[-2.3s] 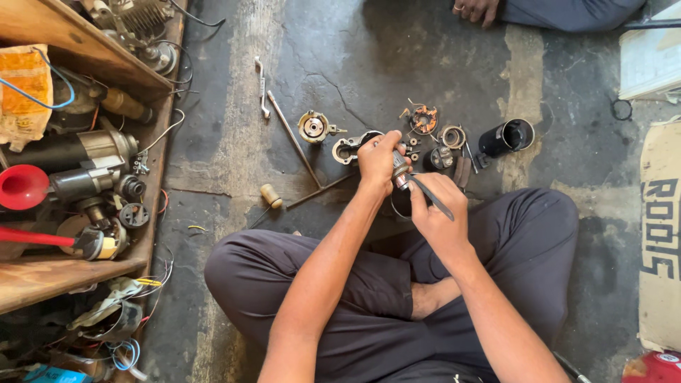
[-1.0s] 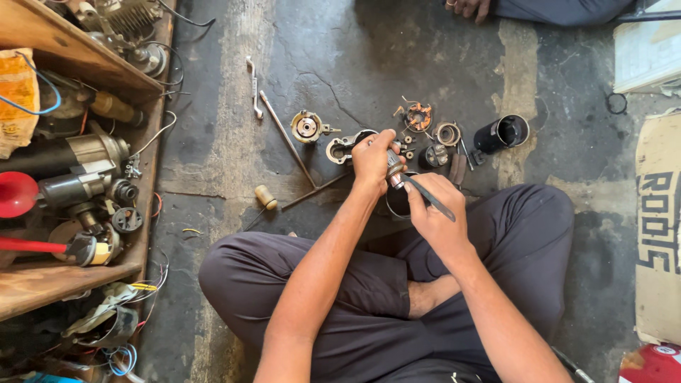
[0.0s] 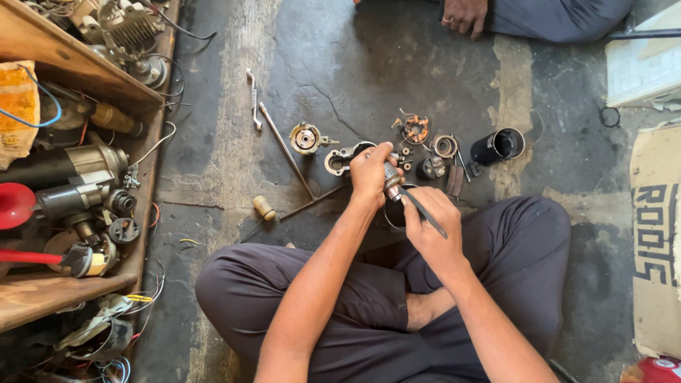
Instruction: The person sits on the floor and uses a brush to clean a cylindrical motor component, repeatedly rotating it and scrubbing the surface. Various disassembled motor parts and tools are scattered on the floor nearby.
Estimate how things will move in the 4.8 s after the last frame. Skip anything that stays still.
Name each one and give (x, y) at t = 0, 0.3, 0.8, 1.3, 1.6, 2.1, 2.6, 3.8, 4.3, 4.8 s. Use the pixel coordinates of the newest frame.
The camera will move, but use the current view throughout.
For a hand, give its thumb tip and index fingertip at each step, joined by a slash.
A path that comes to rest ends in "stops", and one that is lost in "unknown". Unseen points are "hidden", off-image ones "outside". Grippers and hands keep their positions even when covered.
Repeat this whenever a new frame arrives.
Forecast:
flat blue-grey hacksaw blade: (424, 212) (426, 214) (421, 205) (463, 209) (443, 206) (438, 208) (436, 209) (422, 211) (428, 207) (431, 204)
right hand: (406, 196)/(403, 192) (408, 199)/(406, 195) (402, 194)/(402, 190) (429, 199)/(432, 194) (411, 200)/(413, 192) (410, 198)/(413, 193) (407, 198)/(411, 194) (407, 197)/(407, 193) stops

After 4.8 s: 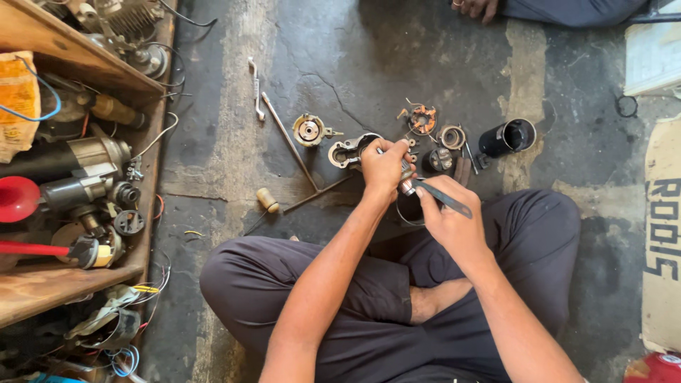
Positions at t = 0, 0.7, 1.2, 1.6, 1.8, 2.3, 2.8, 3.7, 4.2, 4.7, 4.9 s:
flat blue-grey hacksaw blade: (443, 198) (440, 200) (440, 194) (445, 197) (447, 193) (435, 198) (441, 200) (463, 202) (450, 201) (440, 206) (443, 206)
right hand: (417, 186)/(416, 183) (419, 186)/(418, 181) (420, 183)/(420, 180) (424, 188)/(423, 184) (423, 185)/(422, 181) (419, 187)/(418, 183) (419, 184)/(420, 181) (432, 192)/(438, 178) (423, 188)/(426, 177) (419, 189)/(418, 183) (420, 188)/(421, 183)

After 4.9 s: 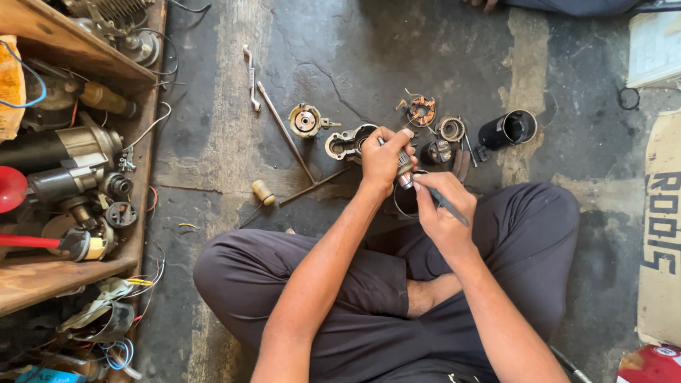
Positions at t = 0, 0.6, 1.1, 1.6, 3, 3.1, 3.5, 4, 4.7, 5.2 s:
flat blue-grey hacksaw blade: (443, 201) (440, 201) (440, 197) (437, 195) (453, 194) (452, 194) (450, 193) (447, 187) stops

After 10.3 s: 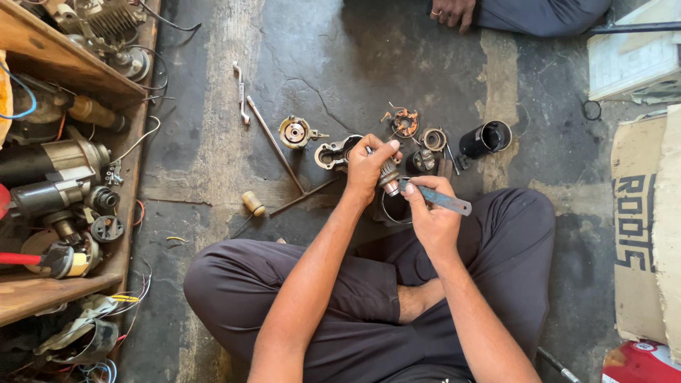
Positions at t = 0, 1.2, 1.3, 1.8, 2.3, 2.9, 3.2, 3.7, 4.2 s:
flat blue-grey hacksaw blade: (437, 198) (424, 203) (422, 199) (425, 199) (421, 205) (420, 202) (426, 201) (423, 204) (422, 198)

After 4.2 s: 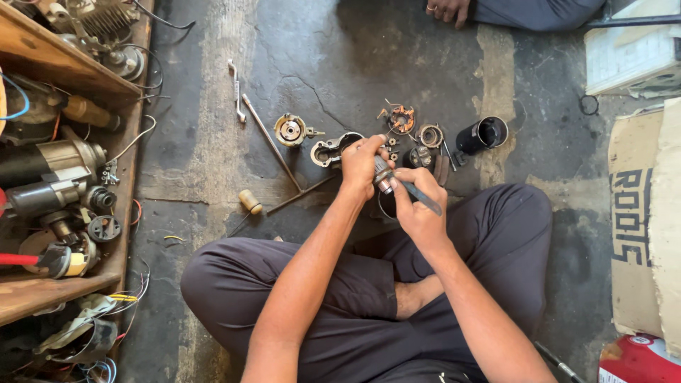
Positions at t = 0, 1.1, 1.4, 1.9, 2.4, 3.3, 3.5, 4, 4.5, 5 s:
flat blue-grey hacksaw blade: (418, 195) (417, 199) (417, 195) (421, 199) (454, 198) (428, 196) (425, 197) (414, 209) (493, 186) (435, 205)
right hand: (396, 180)/(401, 176) (396, 184)/(400, 179) (397, 181)/(401, 178) (396, 181)/(399, 176) (422, 191)/(427, 182) (402, 186)/(408, 178) (401, 186)/(405, 178) (402, 197)/(399, 189) (458, 173)/(468, 162) (411, 194)/(416, 183)

